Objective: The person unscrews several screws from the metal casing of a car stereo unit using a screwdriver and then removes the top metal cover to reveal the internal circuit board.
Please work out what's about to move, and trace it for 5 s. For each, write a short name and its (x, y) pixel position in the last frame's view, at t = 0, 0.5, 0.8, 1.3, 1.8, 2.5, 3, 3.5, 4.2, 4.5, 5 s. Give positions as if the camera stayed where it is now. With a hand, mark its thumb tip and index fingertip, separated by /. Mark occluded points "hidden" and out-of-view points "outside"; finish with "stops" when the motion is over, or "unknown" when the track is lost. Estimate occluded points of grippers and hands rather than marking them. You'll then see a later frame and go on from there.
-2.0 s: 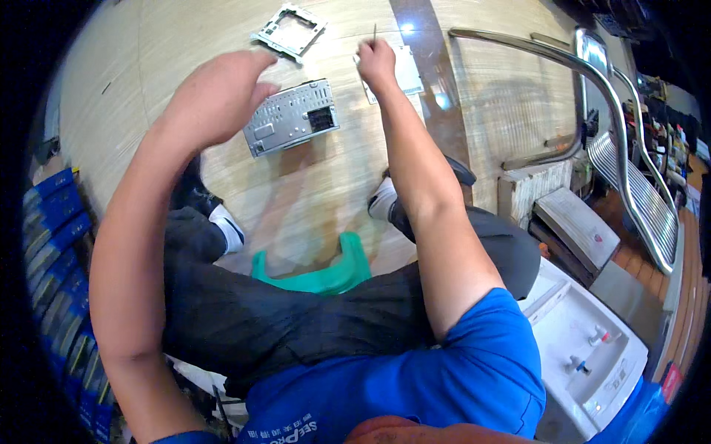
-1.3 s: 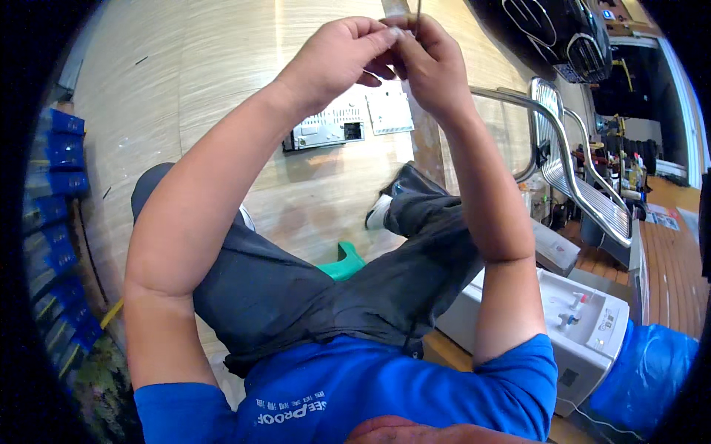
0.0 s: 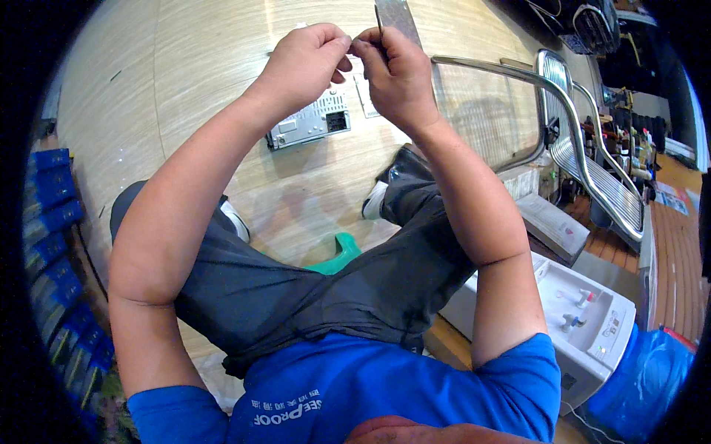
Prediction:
thin screwdriver with dark handle: (380, 33) (358, 99) (360, 100) (359, 101) (359, 102) (365, 101) (359, 102) (353, 103) (348, 113) stops
left hand: (348, 39)/(351, 52) (335, 36)/(331, 37) (332, 41)/(329, 41) (336, 44)/(333, 43) (332, 44)/(329, 42) (331, 51)/(329, 46) (331, 53)/(329, 43) (330, 66)/(328, 52) (325, 71)/(324, 55) (328, 70)/(327, 56) (330, 76)/(328, 61)
right hand: (357, 47)/(360, 45) (353, 105)/(358, 106) (352, 104)/(357, 105) (352, 105)/(357, 106) (350, 105)/(358, 105) (357, 104)/(367, 108) (356, 108)/(357, 108) (352, 106)/(355, 108) (345, 104)/(353, 128) stops

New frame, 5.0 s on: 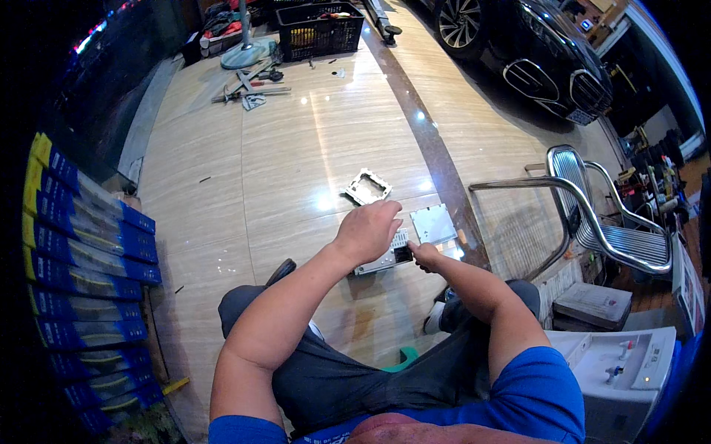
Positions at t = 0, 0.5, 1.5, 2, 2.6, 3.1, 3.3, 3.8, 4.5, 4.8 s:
thin screwdriver with dark handle: (410, 248) (410, 242) (412, 240) (414, 236) (418, 237) (416, 240) (417, 241) (420, 236) (412, 242) (411, 242)
right hand: (406, 241)/(414, 258) (410, 244)/(413, 244) (415, 242)/(418, 240) (414, 239)/(417, 239) (414, 235)/(420, 238) (411, 237)/(417, 250) (412, 236)/(418, 251) (418, 238)/(424, 237) (414, 244)/(418, 243) (415, 244)/(418, 244)

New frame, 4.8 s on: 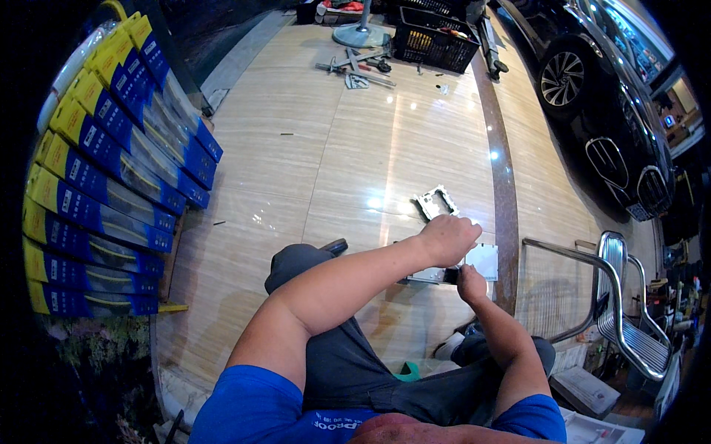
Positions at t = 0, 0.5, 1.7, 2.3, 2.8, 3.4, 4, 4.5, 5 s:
thin screwdriver with dark handle: (459, 269) hidden (476, 273) (473, 265) (469, 266) stops
left hand: (473, 246)/(468, 238) (469, 247)/(465, 238) (400, 286)/(398, 274) (391, 295)/(394, 281) (384, 298)/(390, 284) stops
right hand: (462, 272)/(464, 273) (461, 275)/(463, 275) (482, 277)/(481, 275) (481, 272)/(478, 268) (479, 273)/(476, 271) stops

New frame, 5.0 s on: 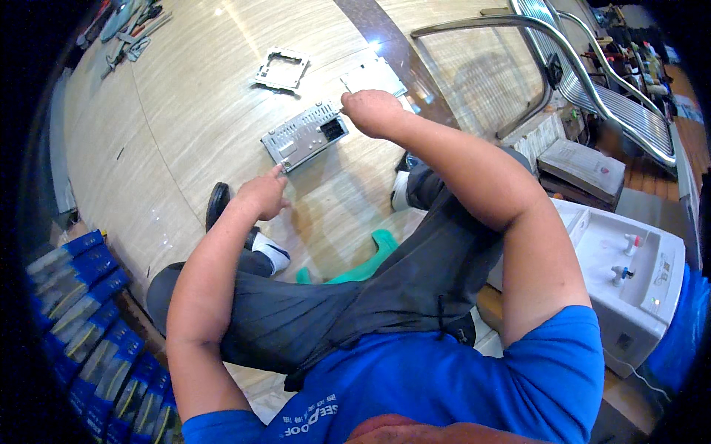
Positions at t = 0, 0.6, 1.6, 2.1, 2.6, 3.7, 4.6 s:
right hand: (357, 111)/(355, 109) (347, 107)/(355, 101) (349, 101)/(345, 101) (345, 105)/(353, 104) (356, 103)/(354, 105) (346, 100)/(340, 100) (349, 111)/(353, 108)

